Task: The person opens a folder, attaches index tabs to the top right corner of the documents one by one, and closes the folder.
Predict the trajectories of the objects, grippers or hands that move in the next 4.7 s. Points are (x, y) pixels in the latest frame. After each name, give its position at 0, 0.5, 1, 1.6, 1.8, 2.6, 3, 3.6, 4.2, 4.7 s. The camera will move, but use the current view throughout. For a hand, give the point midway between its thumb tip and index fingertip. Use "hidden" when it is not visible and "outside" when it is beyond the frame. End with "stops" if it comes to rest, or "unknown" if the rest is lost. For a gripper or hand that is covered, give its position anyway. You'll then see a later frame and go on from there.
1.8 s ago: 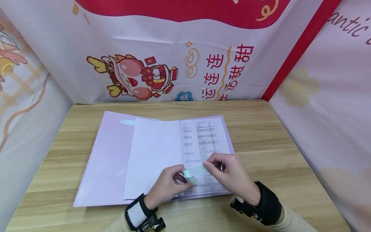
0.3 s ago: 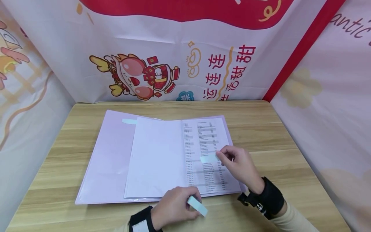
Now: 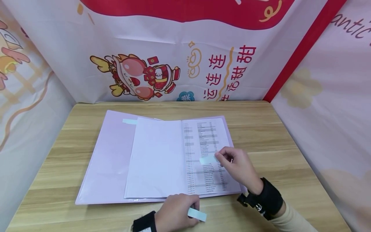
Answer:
light blue index tab: (208, 160) (207, 162) (209, 157) (221, 140) (225, 131) (225, 119) (224, 122) (222, 125) stops
left hand: (195, 217) (191, 218) (191, 219) (195, 186) (198, 160) (210, 126) (212, 135) stops
right hand: (213, 157) (212, 159) (214, 156) (227, 139) (229, 130) (229, 118) (227, 122) (225, 125) stops

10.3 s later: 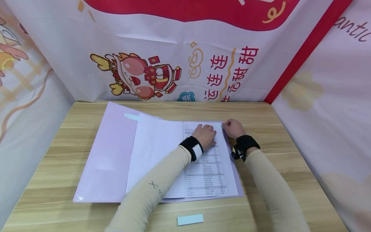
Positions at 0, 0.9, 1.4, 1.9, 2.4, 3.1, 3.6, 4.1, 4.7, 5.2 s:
printed document page: (207, 159) (207, 159) (207, 159) (207, 159) (207, 159) (207, 156) (207, 155) (207, 155) (206, 155) (204, 151)
left hand: (212, 138) (215, 165) (213, 175) (209, 179) (209, 179) (210, 178) (215, 181) (219, 183) (219, 179) (204, 180)
right hand: (221, 126) (225, 140) (232, 157) (233, 169) (232, 171) (226, 170) (226, 167) (223, 163) (220, 158) (225, 156)

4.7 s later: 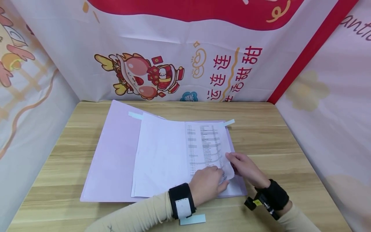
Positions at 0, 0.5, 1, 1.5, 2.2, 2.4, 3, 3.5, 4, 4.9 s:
printed document page: (209, 155) (207, 152) (192, 155) (171, 155) (163, 163) (162, 163) stops
left hand: (221, 180) (206, 180) (179, 175) (156, 192) (150, 196) (148, 194) (147, 186) (146, 189) stops
right hand: (222, 158) (228, 156) (213, 151) (184, 147) (160, 156) (159, 158) (158, 160) (156, 155) stops

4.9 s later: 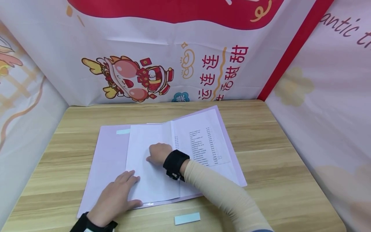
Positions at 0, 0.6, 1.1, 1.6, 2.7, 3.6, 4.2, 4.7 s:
light blue index tab pad: (187, 218) (187, 218) (187, 218) (187, 218) (187, 218) (190, 220) (198, 194) (197, 176)
left hand: (139, 191) (138, 181) (147, 181) (150, 186) (147, 186) (146, 186) (145, 185) (161, 171)
right hand: (148, 158) (149, 156) (157, 158) (181, 181) (195, 219) (197, 221) (208, 197) (206, 178)

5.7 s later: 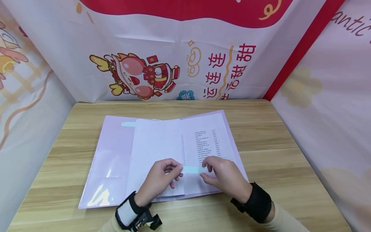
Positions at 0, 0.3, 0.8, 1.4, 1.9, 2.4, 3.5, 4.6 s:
light blue index tab pad: (193, 169) (193, 166) (192, 165) (192, 164) (192, 166) (193, 166) (192, 178) (193, 179)
light blue index tab: hidden hidden hidden hidden hidden (196, 163) (194, 172) (194, 172)
left hand: (181, 167) (181, 166) (182, 166) (181, 164) (183, 165) (186, 161) (195, 181) (194, 181)
right hand: (199, 171) (195, 165) (194, 163) (196, 168) (198, 167) (197, 167) (194, 175) (198, 173)

